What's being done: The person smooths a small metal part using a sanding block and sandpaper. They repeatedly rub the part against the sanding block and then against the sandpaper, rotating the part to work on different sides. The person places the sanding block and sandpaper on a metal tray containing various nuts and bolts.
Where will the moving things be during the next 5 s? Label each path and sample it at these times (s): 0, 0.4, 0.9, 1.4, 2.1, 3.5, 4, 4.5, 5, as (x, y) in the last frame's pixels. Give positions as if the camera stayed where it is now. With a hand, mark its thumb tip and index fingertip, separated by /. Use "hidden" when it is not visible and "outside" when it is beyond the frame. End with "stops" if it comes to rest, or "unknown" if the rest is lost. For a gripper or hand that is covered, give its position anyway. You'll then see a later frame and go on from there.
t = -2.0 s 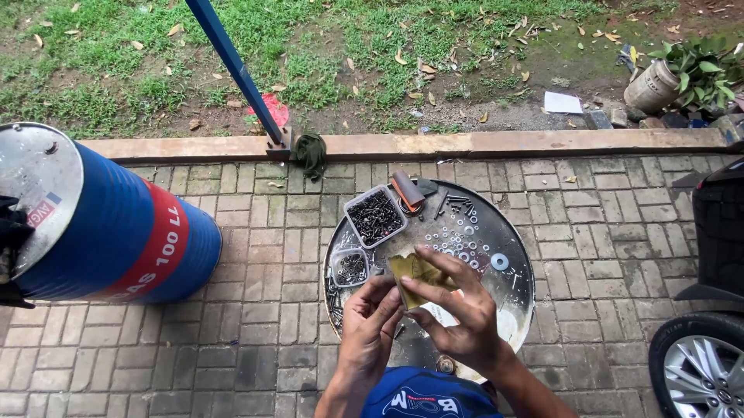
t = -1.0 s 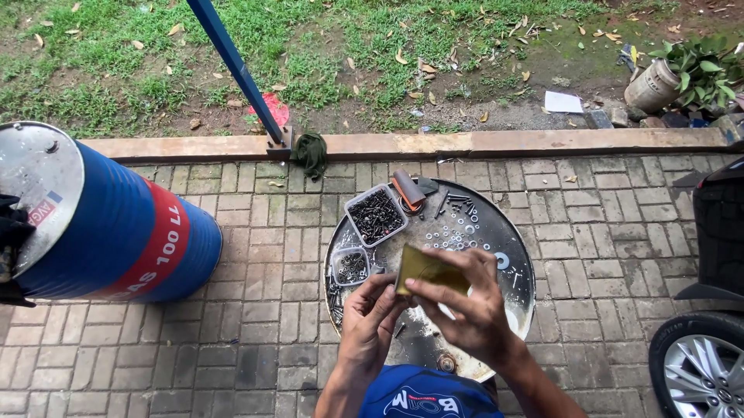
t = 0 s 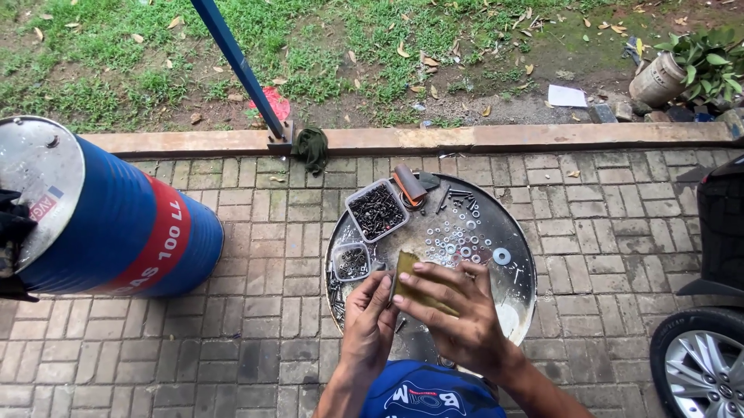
small metal ring: (388, 276) (390, 277) (388, 278) (394, 279) (402, 281) (421, 300) (436, 301) (452, 303) (469, 305)
yellow and grey sandpaper: (423, 284) (427, 275) (428, 275) (418, 290) (431, 303) (442, 313) (494, 325) (501, 322) (508, 292)
left hand: (390, 282)/(395, 277) (390, 281)/(398, 280) (387, 282)/(396, 280) (391, 286)/(387, 271) (400, 292)/(406, 279) (417, 305)/(420, 289) (451, 317)/(456, 303) (461, 315)/(470, 313) (469, 308)/(469, 289)
right hand: (424, 310)/(396, 300) (430, 295)/(404, 285) (429, 295)/(402, 286) (402, 335)/(403, 290) (428, 313)/(415, 306) (436, 328)/(430, 315) (496, 350)/(483, 339) (509, 344)/(499, 335) (513, 318)/(502, 300)

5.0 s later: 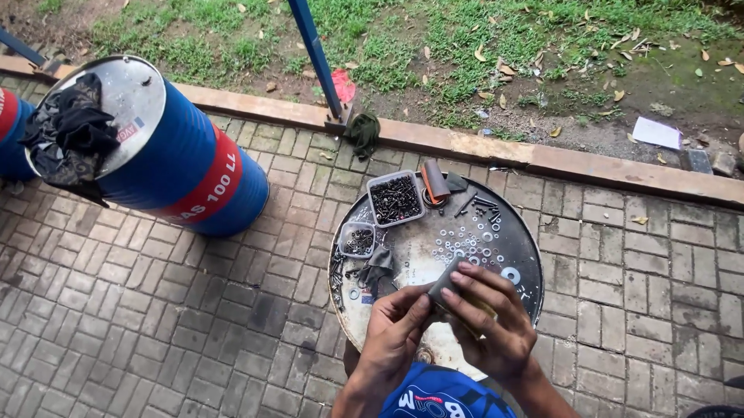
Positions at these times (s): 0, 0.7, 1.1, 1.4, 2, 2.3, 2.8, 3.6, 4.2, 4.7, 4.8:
small metal ring: (430, 298) (419, 292) (426, 285) hidden hidden hidden hidden (417, 287) (425, 284) (420, 286) (419, 283)
yellow and grey sandpaper: (453, 288) (434, 294) (448, 277) (430, 283) (420, 282) (424, 276) (428, 279) (435, 274) (446, 274) (442, 280) (432, 297)
left hand: (427, 301)/(436, 285) (423, 295)/(429, 280) (418, 288)/(428, 279) (417, 287)/(424, 272) (414, 292)/(416, 271) (419, 291)/(417, 268) (417, 293)/(416, 270) (421, 291)/(422, 271) (417, 288)/(424, 277) (412, 284)/(423, 279) (410, 282)/(422, 276)
right hand: (451, 314)/(445, 294) (431, 325)/(424, 309) (446, 302)/(441, 286) (432, 312)/(420, 296) (421, 304)/(411, 289) (426, 295)/(417, 284) (429, 301)/(417, 290) (434, 291)/(429, 277) (451, 298)/(439, 282) (446, 304)/(431, 289) (441, 320)/(420, 312)

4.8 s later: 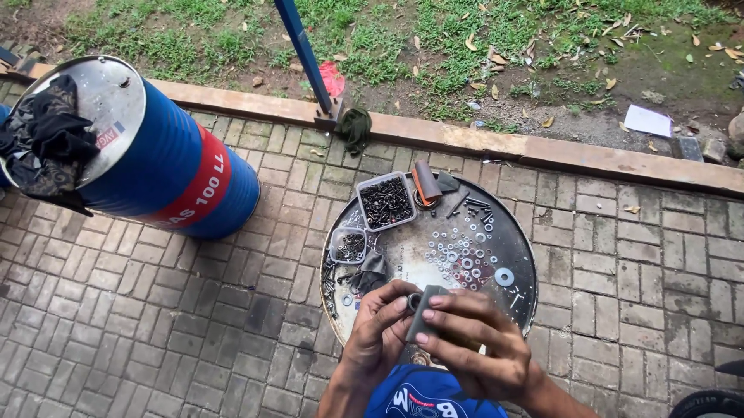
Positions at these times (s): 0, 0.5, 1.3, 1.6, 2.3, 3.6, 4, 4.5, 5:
small metal ring: (415, 301) (414, 302) hidden hidden (415, 299) (405, 274) (420, 286) (427, 295) (429, 291)
yellow and grey sandpaper: (429, 315) (425, 317) (423, 315) (430, 302) (428, 309) (419, 331) stops
orange sanding block: hidden hidden hidden hidden hidden (452, 280) (453, 278) (452, 294) (452, 303)
left hand: (406, 301)/(418, 293) (404, 302)/(416, 292) (409, 310)/(423, 298) (412, 308)/(424, 297) (408, 301)/(420, 289) (396, 279)/(405, 265) (412, 289)/(417, 278) (420, 300)/(424, 289) (419, 296)/(425, 286)
right hand: (439, 347)/(417, 340) (437, 354)/(414, 346) (434, 349)/(413, 343) (440, 333)/(421, 320) (439, 342)/(418, 332) (448, 279)/(448, 271) (462, 304)/(442, 285) (449, 317)/(435, 308) (448, 337)/(432, 321)

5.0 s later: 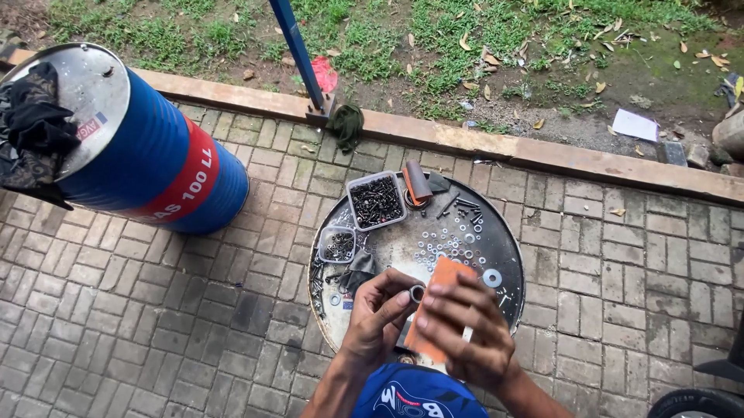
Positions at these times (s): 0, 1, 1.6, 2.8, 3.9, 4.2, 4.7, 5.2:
small metal ring: (417, 294) (419, 297) hidden (402, 282) (405, 287) (406, 284) (394, 268) (377, 259)
yellow and grey sandpaper: (402, 338) (402, 338) (402, 338) (402, 338) (402, 338) (402, 338) (402, 338) (403, 317)
orange sanding block: (441, 308) (462, 337) (454, 328) (441, 270) (460, 255) (455, 254) (430, 306) (447, 324)
left hand: (407, 299)/(414, 288) (412, 302)/(420, 293) (408, 296)/(414, 286) (397, 282)/(399, 283) (408, 288)/(409, 288) (402, 282)/(403, 281) (392, 272)/(398, 262) (372, 265)/(372, 258)
right hand: (436, 342)/(420, 325) (440, 340)/(415, 324) (426, 336)/(404, 320) (427, 308)/(413, 291) (413, 297)/(422, 282) (438, 274)/(427, 264) (420, 309)/(431, 283) (393, 327)/(401, 316)

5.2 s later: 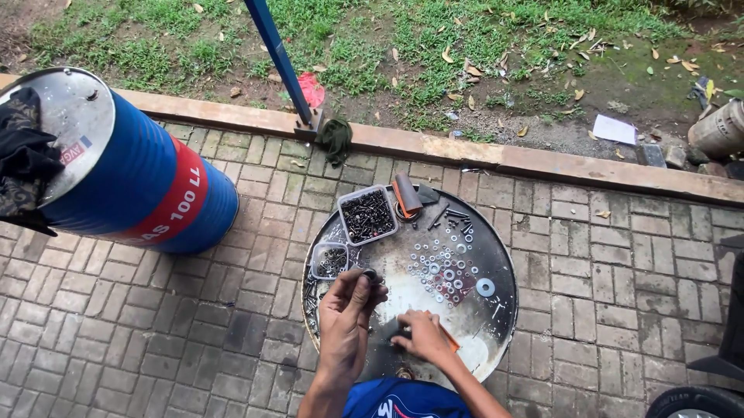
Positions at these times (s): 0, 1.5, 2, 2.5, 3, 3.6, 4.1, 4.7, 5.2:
small metal ring: (371, 276) hidden hidden (401, 300) (402, 298) (398, 305) (395, 312) (402, 306) (407, 300)
yellow and grey sandpaper: (399, 336) hidden (441, 359) (460, 292) (431, 291) (414, 345) (431, 305) (334, 332) (409, 339)
left hand: (365, 283)/(365, 275) (404, 307)/(409, 301) (407, 307)/(416, 299) (400, 300)/(404, 298) (401, 302)/(407, 296) (407, 319)/(406, 300) (394, 310)/(401, 313) (389, 308)/(387, 302) (409, 304)/(407, 296)
right hand: (389, 342)/(397, 330) (410, 324)/(410, 304) (419, 341)/(407, 318) (440, 292)/(436, 261) (419, 319)/(411, 292) (403, 356)/(398, 336) (449, 287)/(440, 266) (396, 323)/(398, 303) (433, 325)/(430, 303)

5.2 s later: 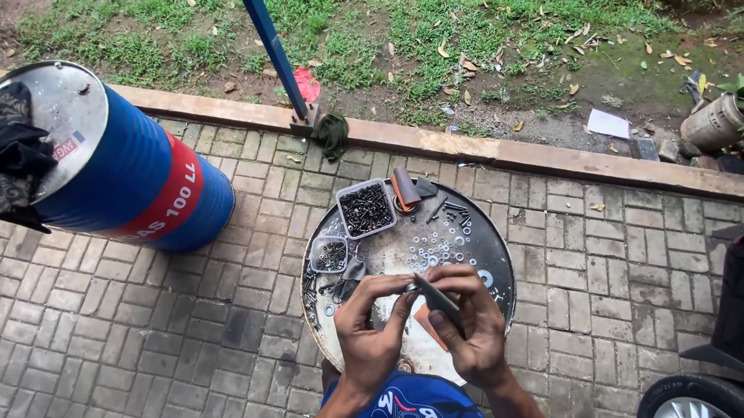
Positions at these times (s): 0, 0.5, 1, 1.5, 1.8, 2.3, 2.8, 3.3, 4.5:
yellow and grey sandpaper: (438, 300) (453, 295) (450, 292) (439, 292) (443, 287) (411, 281) (409, 283) (422, 280) (392, 315)
left hand: (413, 292)/(411, 284) (417, 300)/(416, 296) (415, 296)/(420, 296) (406, 300)/(413, 300) (418, 306)/(416, 293) (406, 302)/(408, 294) (406, 303)/(408, 301) (412, 306)/(416, 307) (398, 327)/(400, 308)
right hand: (437, 312)/(434, 290) (468, 288)/(454, 273) (437, 314)/(439, 295) (415, 317)/(414, 315) (436, 311)/(429, 308) (413, 316)/(412, 313) (404, 327)/(408, 316) (416, 332)/(420, 317) (391, 383)/(390, 364)

